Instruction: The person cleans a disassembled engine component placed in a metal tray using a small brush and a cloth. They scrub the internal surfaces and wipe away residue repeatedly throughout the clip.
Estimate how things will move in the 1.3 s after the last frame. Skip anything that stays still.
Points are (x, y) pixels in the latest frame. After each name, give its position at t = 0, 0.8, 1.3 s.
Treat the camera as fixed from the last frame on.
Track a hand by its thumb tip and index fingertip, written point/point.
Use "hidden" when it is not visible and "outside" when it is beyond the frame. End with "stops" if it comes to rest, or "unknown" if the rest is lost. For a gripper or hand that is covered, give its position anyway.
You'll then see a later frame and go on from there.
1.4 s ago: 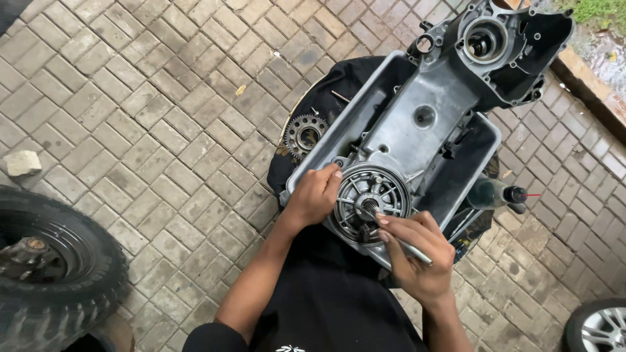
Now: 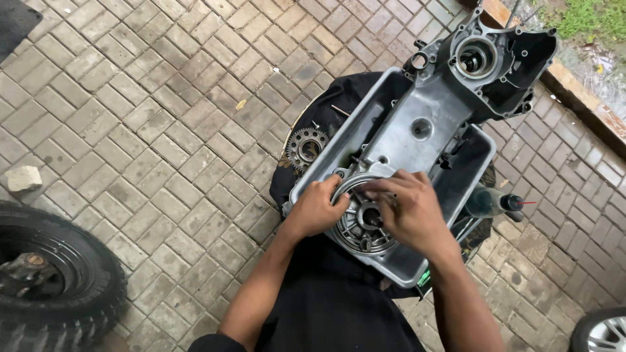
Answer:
small brush with gray handle: (387, 197) (446, 201) (448, 213)
right hand: (377, 194)/(365, 193) (429, 198)/(424, 195) (428, 207)/(423, 205)

